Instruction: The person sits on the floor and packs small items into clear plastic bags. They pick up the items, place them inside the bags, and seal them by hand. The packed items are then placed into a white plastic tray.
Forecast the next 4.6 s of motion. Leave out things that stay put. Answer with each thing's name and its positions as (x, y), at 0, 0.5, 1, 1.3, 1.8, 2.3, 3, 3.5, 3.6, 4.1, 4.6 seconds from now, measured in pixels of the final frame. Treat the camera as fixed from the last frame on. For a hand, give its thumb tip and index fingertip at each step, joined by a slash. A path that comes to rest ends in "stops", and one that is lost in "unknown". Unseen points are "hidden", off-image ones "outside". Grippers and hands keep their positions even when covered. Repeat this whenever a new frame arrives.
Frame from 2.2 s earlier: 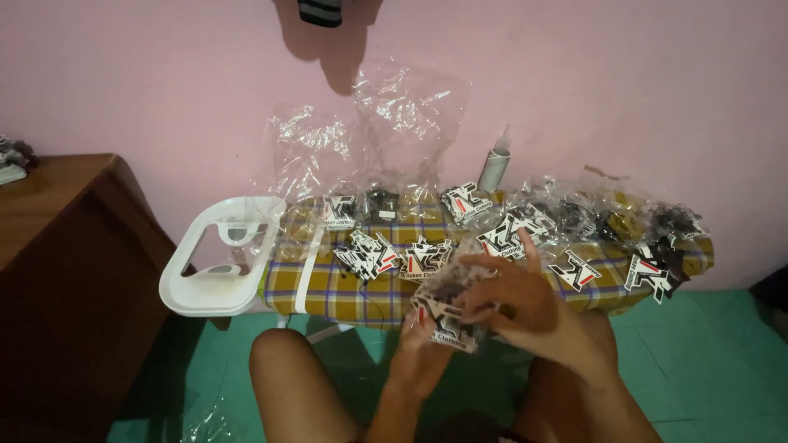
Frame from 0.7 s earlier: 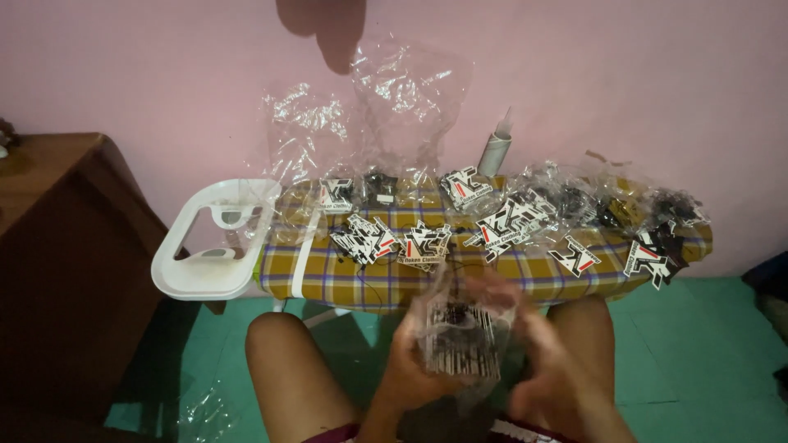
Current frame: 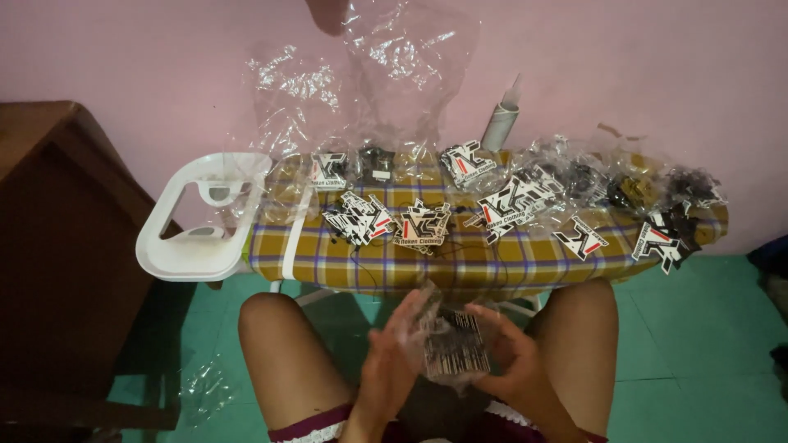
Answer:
small plastic packet of stacked clothing tags: (453, 345) (441, 345) (441, 345) (444, 347) (460, 353) (464, 347) (475, 384) (478, 389) (473, 384) (475, 376) (467, 346)
left hand: (374, 329)/(419, 290) (407, 336)/(443, 317) (437, 343)/(440, 328) (456, 361)/(438, 330) (415, 387)/(415, 307) (458, 326)/(448, 335) (452, 374)/(431, 359) (438, 367)/(431, 378) (437, 358)/(428, 369) (438, 351)/(429, 350) (437, 331)/(421, 327)
right hand: (466, 368)/(471, 310) (452, 427)/(458, 309) (464, 359)/(460, 353) (488, 338)/(466, 343) (501, 329)/(480, 339) (495, 335)/(474, 340) (516, 337)/(520, 332) (493, 341)/(506, 337) (492, 336)/(493, 323) (506, 342)/(504, 333) (445, 404)/(466, 321)

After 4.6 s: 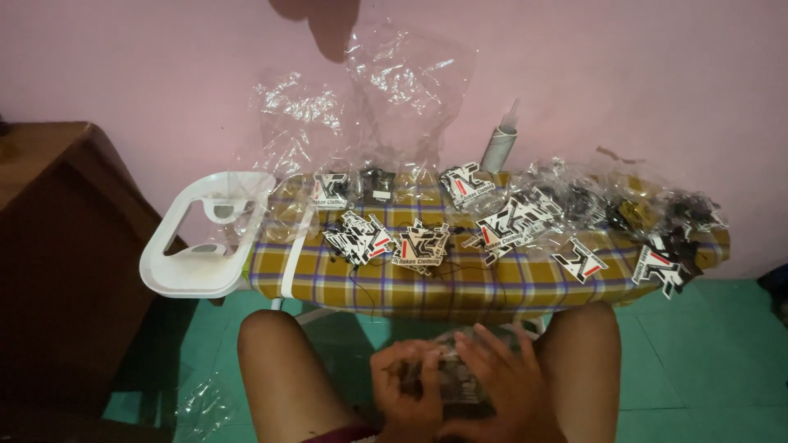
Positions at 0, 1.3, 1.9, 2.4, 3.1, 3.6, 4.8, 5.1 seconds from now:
small plastic packet of stacked clothing tags: (461, 373) (432, 241) (444, 233) (447, 243) (467, 231) (479, 151) (366, 165) (378, 192)
large clear plastic bag: (298, 140) (298, 140) (298, 140) (298, 140) (298, 140) (302, 134) (364, 193) (380, 222)
left hand: (429, 357)/(413, 353) (386, 194)/(383, 186) (440, 252)/(422, 215) (450, 253)/(427, 224) (285, 94)/(284, 53) (337, 125)/(335, 121) (368, 196)/(325, 168) (314, 172)/(317, 166)
right hand: (438, 434)/(460, 346) (436, 264)/(440, 216) (438, 257)/(458, 200) (448, 276)/(445, 227) (463, 251)/(467, 213) (478, 164)/(487, 143) (445, 211)/(378, 165) (386, 226)/(427, 159)

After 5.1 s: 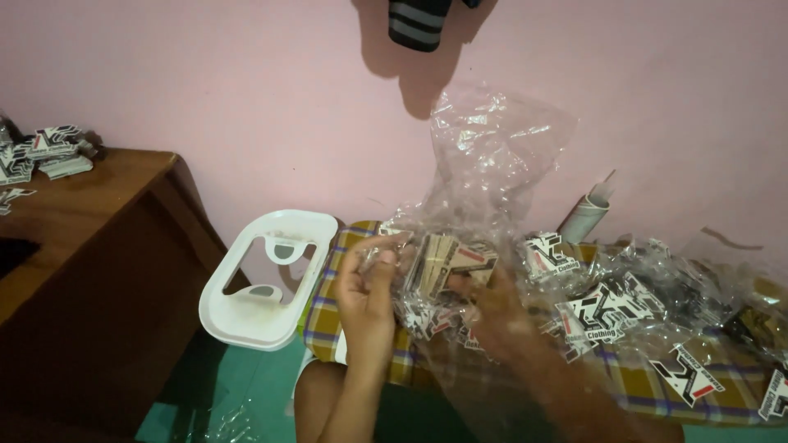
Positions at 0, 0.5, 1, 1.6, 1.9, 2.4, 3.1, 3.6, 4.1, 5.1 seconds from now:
small plastic packet of stacked clothing tags: (451, 267) (417, 271) (371, 284) (358, 305) (361, 306) (362, 299) (354, 301) (405, 285) (434, 293) (337, 273)
large clear plastic bag: (453, 308) (439, 307) (423, 314) (409, 327) (413, 331) (429, 329) (429, 345) (473, 331) (493, 329) (406, 328)
left hand: (392, 254)/(395, 245) (359, 287)/(340, 270) (355, 325)/(338, 272) (332, 331)/(347, 279) (346, 331)/(343, 277) (343, 309)/(329, 286) (348, 296)/(352, 270) (402, 289)/(406, 279) (429, 305)/(414, 262) (333, 273)/(289, 250)
right hand: (457, 309)/(510, 236) (425, 282)/(415, 267) (370, 294)/(357, 280) (384, 297)/(346, 313) (370, 299)/(341, 292) (338, 321)/(346, 289) (380, 326)/(368, 297) (390, 314)/(383, 283) (408, 309)/(410, 270) (330, 298)/(348, 254)

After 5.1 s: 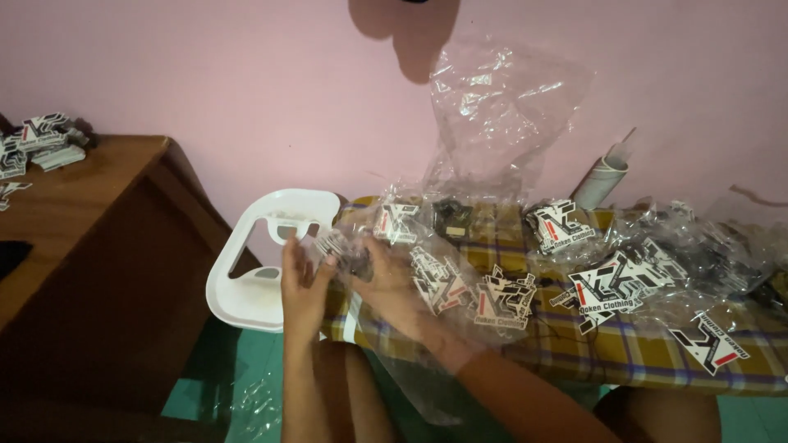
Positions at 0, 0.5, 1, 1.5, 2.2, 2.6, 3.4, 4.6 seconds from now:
large clear plastic bag: (412, 308) (414, 309) (410, 311) (418, 318) (419, 329) stops
small plastic packet of logo tags and black strings: (558, 228) (558, 228) (558, 228) (558, 228) (556, 219) (631, 203) outside outside
left hand: (335, 254)/(290, 232) (351, 261)/(338, 233) (336, 262)/(342, 240) (334, 266)/(340, 245) (305, 301)/(252, 271) (335, 397)/(260, 345) outside/(570, 414) outside/(569, 416)
right hand: (334, 279)/(350, 233) (350, 286)/(353, 234) (370, 294)/(367, 248) (617, 353)/(589, 343) (546, 234)/(571, 213) (618, 220)/(638, 199) outside/(627, 412) outside/(627, 440)

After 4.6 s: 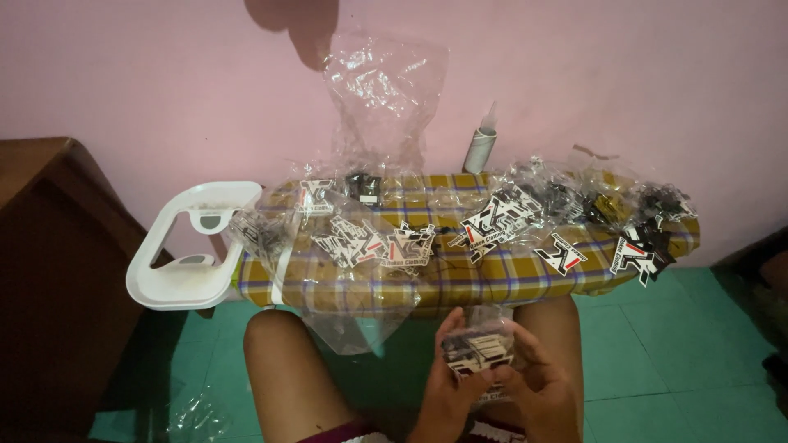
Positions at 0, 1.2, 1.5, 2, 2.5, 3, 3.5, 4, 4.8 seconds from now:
small plastic packet of stacked clothing tags: (260, 234) (260, 234) (260, 234) (260, 234) (260, 234) (260, 234) (260, 234) (260, 234) (267, 218)
large clear plastic bag: (337, 271) (337, 271) (337, 271) (337, 271) (337, 271) (337, 271) (317, 258) (310, 247) (335, 263)
small plastic packet of logo tags and black strings: (478, 351) (476, 355) (476, 355) (470, 353) (503, 392) (462, 374) (372, 292) (327, 227) (284, 213)
left hand: (492, 364)/(461, 312) (496, 367)/(482, 330) (497, 371)/(481, 332) (483, 369)/(473, 340) (504, 402)/(485, 388) (446, 376)/(447, 345) (339, 299)/(346, 264) (374, 297)/(339, 251) (244, 199)/(248, 192)
right hand: (497, 369)/(505, 324) (468, 386)/(477, 328) (473, 382)/(480, 327) (468, 404)/(471, 322) (517, 396)/(501, 366) (455, 380)/(447, 346) (369, 314)/(372, 271) (315, 228)/(333, 188) (278, 235)/(277, 202)

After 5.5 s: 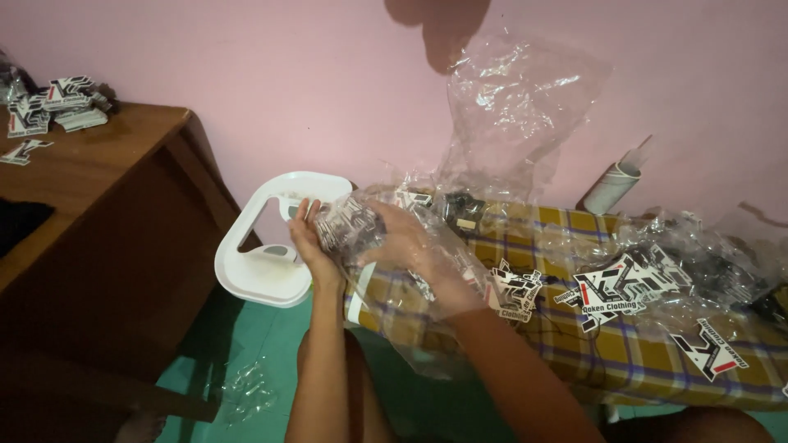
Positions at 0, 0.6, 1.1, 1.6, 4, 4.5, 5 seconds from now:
large clear plastic bag: (406, 277) (408, 280) (407, 279) (402, 275) (379, 284) stops
left hand: (288, 224)/(303, 198) (306, 212)/(317, 198) stops
right hand: (357, 268)/(365, 204) (394, 268)/(374, 201) (362, 249)/(364, 204) (384, 245)/(370, 233) (736, 270)/(731, 257) (712, 268)/(719, 262) (722, 254)/(726, 244)

